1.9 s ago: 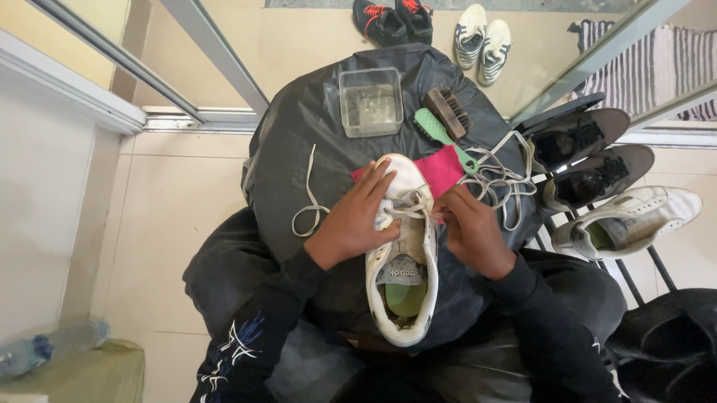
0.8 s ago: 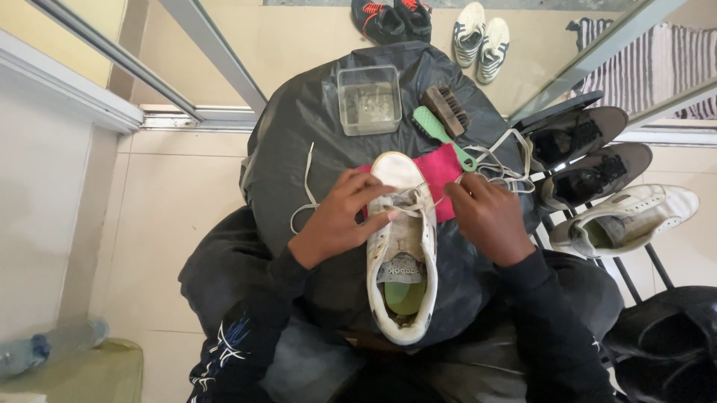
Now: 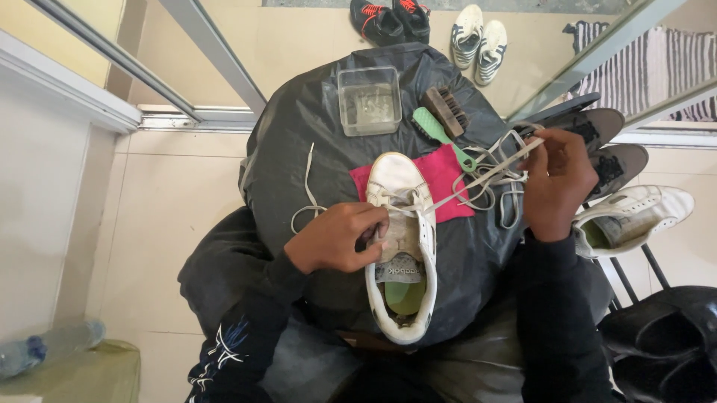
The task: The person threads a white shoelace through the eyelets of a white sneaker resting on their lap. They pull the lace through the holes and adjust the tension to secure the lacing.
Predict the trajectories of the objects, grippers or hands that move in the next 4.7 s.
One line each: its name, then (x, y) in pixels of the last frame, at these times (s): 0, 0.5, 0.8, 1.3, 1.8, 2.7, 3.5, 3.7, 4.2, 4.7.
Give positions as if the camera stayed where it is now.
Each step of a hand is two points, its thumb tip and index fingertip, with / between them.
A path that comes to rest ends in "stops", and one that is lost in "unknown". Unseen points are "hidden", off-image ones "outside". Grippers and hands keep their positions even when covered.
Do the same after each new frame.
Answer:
white shoelace: (428, 208) (407, 209) (405, 212) (424, 224) (427, 231) (378, 219) (378, 218) (363, 212) (384, 216) (376, 215)
left hand: (385, 245)/(377, 238) (400, 216)/(410, 180) (401, 219)/(406, 204) (425, 248)/(425, 245) (417, 249)/(418, 234) (361, 228)/(372, 212) (370, 218)/(372, 223) (327, 198)/(340, 196) (374, 235)/(385, 219) (367, 213)/(367, 205)
right hand: (543, 144)/(539, 136) (411, 248)/(400, 240) (412, 237)/(406, 230) (470, 189)/(456, 176) (498, 175)/(488, 168) (386, 221)/(385, 217) (383, 231)/(382, 229) (388, 232)/(384, 228) stops

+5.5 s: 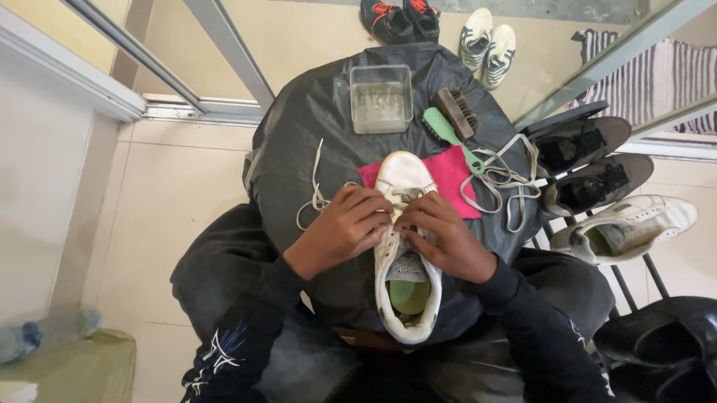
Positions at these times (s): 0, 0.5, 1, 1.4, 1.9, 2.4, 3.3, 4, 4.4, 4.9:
white shoelace: (391, 212) (369, 203) (369, 233) (384, 224) (381, 228) (377, 232) (408, 217) (411, 194) (415, 183) (409, 179)
left hand: (388, 224)/(389, 220) (348, 190)/(350, 184) (365, 228)/(382, 206) (374, 230)/(377, 231) (365, 245)/(363, 246) (367, 216)/(374, 216) (407, 220)/(412, 208) (375, 194)/(378, 187) (360, 184)/(359, 178) (344, 175)/(344, 170)
right hand: (400, 233)/(396, 226) (397, 233)/(394, 227) (410, 226)/(401, 212) (420, 223)/(411, 207) (429, 226)/(417, 203) (428, 225)/(416, 204) (412, 224)/(412, 216) (472, 192)/(462, 187) (485, 181)/(478, 170) (470, 185)/(463, 177)

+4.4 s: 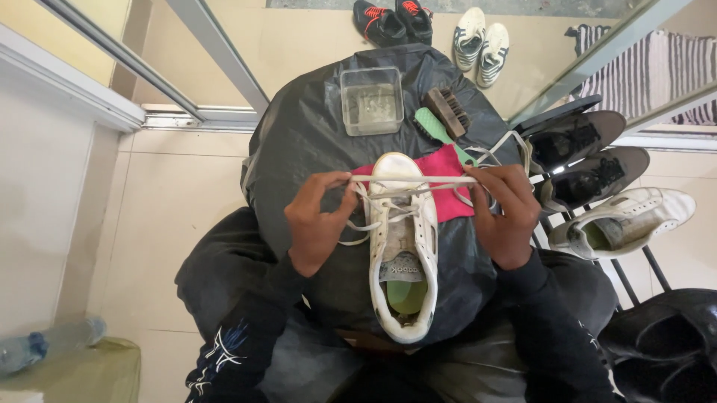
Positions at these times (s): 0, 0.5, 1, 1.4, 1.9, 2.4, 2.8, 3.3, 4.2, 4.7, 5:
white shoelace: (403, 181) (397, 178) (398, 175) (398, 168) (390, 171) (390, 186) (399, 200) (398, 200) (396, 212) (402, 212) (402, 213)
left hand: (350, 184)/(348, 178) (333, 177)/(332, 172) (338, 172)/(341, 161) (325, 167)/(323, 161) (315, 161)/(313, 157) (333, 180)/(332, 145) (404, 214)/(407, 201) (377, 197)/(381, 191) (402, 217)/(404, 214) (407, 228)/(410, 224) (407, 231)/(409, 227)
right hand: (473, 177)/(465, 167) (458, 181)/(451, 174) (465, 179)/(455, 173) (492, 170)/(482, 160) (465, 177)/(455, 167) (448, 186)/(442, 175) (412, 211)/(407, 204) (428, 200)/(424, 197) (413, 225)/(426, 209) (438, 225)/(423, 202) (439, 224)/(422, 202)

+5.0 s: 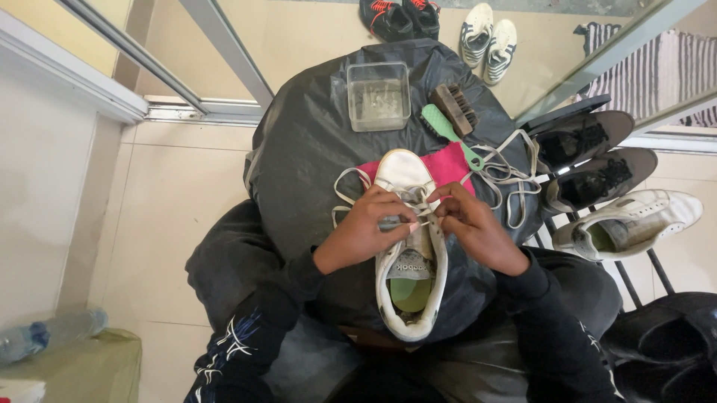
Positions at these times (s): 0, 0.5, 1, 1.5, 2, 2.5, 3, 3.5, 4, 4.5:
right hand: (445, 222)/(428, 198) (444, 220)/(427, 200) (439, 219)/(431, 212) (438, 222)/(436, 222) (437, 224)/(435, 216) (439, 225)/(432, 220) (463, 213)/(455, 207) (437, 226)/(435, 219) (466, 207)/(470, 205) (437, 224)/(435, 216)

